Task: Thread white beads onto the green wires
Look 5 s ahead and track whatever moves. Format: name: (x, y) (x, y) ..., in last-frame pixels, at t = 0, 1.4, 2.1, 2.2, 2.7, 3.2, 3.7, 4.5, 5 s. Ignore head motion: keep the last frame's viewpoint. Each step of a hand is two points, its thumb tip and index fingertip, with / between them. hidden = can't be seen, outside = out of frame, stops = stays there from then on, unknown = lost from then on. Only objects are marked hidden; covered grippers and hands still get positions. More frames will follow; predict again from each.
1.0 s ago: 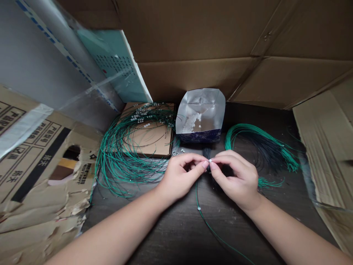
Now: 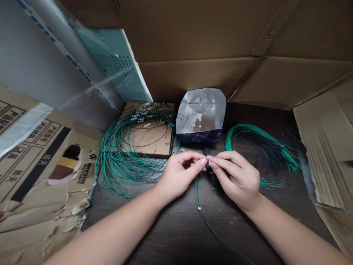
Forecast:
green and black wire pair with beads: (199, 209) (198, 210) (198, 205) (198, 200) (192, 197) (194, 195) (195, 192) (192, 201) (191, 201)
left hand: (210, 162)/(210, 164) (213, 162)/(206, 168) (204, 156)/(199, 161) (197, 152)/(193, 156) (190, 147)/(185, 152) (189, 144)/(184, 148) (197, 148)/(192, 152) (210, 163)/(206, 168) (212, 164)/(208, 167)
right hand: (211, 164)/(207, 159) (210, 168)/(207, 166) (229, 152)/(223, 153) (229, 150)/(223, 152) (198, 163)/(196, 160) (200, 163)/(198, 165) (208, 162)/(205, 161) (211, 165)/(212, 160) (212, 165)/(205, 161)

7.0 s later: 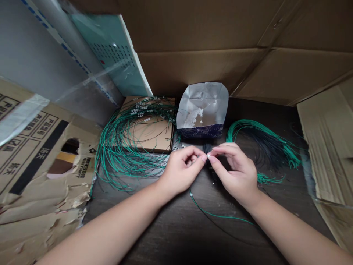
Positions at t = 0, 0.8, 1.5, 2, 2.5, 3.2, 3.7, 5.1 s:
green and black wire pair with beads: (191, 194) (191, 194) (192, 194) (191, 194) (192, 193) (192, 194) (192, 195) (199, 191)
left hand: (208, 157)/(206, 162) (208, 157)/(207, 160) (209, 158)/(208, 161) (210, 159)/(209, 162) (211, 159)/(208, 161) (217, 163)/(210, 160) (209, 164)/(206, 165) (215, 160)/(207, 159)
right hand: (211, 158)/(211, 151) (210, 159)/(211, 156) (210, 159)/(211, 160) (211, 159)/(211, 161) (212, 158)/(211, 160) (212, 160)/(209, 163) (215, 159)/(214, 162) (209, 152)/(211, 150)

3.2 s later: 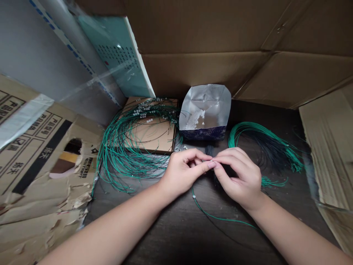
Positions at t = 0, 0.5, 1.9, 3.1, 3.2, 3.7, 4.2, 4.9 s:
green and black wire pair with beads: (194, 197) (195, 197) (202, 193) (204, 196) stops
left hand: (220, 165)/(213, 162) (212, 166)/(209, 167) (219, 163)/(210, 161) (216, 160)/(211, 158) (216, 159)/(211, 158) (217, 161)/(211, 159) (216, 160)/(211, 158) (215, 160)/(208, 151)
right hand: (214, 162)/(212, 165) (218, 161)/(217, 164) (212, 154)/(214, 152) (211, 162)/(214, 172) (211, 161)/(213, 171) (212, 162)/(215, 172) (211, 163)/(215, 174) (208, 162)/(213, 164)

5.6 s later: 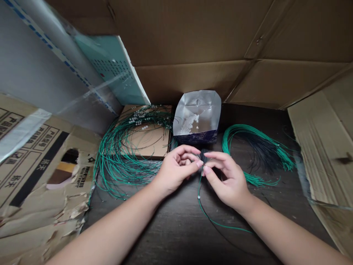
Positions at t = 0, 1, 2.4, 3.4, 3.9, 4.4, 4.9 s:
green and black wire pair with beads: (199, 197) (197, 206) (205, 215) (201, 216) (192, 214) stops
small white bead: hidden hidden (204, 212) (200, 213) (191, 212) stops
small white bead: hidden hidden hidden hidden (209, 154) (202, 158) (203, 159)
left hand: (206, 162)/(199, 154) (205, 163)/(198, 164) (207, 162)/(196, 162) (203, 158)/(196, 161) (204, 160)/(198, 162) (209, 160)/(203, 163) (208, 160)/(205, 164)
right hand: (205, 168)/(204, 157) (202, 167)/(202, 169) (190, 122)/(189, 123) (201, 113)/(198, 116) (213, 156)/(209, 155) (206, 161)/(200, 157) (206, 161)/(200, 159)

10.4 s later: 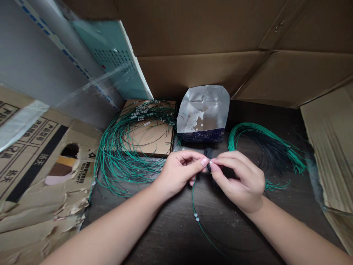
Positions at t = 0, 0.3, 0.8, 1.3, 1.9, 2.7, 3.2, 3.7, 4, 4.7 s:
green and black wire pair with beads: (196, 217) (196, 216) (196, 216) (196, 215) (197, 212) (203, 219) (209, 200) (201, 212) (200, 216) (199, 219)
small white bead: (195, 215) (195, 214) (195, 214) (195, 213) (196, 210) (203, 219) (208, 196) (200, 208) (198, 212) (198, 215)
left hand: (215, 162)/(209, 165) (217, 163)/(209, 166) (217, 164)/(209, 166) (216, 164)/(209, 167) (214, 165)/(210, 159) (209, 154)/(201, 154) (206, 152)/(202, 150) (209, 156)/(202, 158) (211, 158)/(203, 159) (212, 159)/(203, 161)
right hand: (212, 164)/(211, 164) (214, 163)/(211, 164) (214, 163)/(212, 165) (213, 164)/(212, 165) (210, 164)/(207, 166) (199, 171)/(196, 173) (211, 159)/(210, 147) (210, 168)/(212, 181) (209, 172)/(211, 185) (207, 174)/(209, 186)

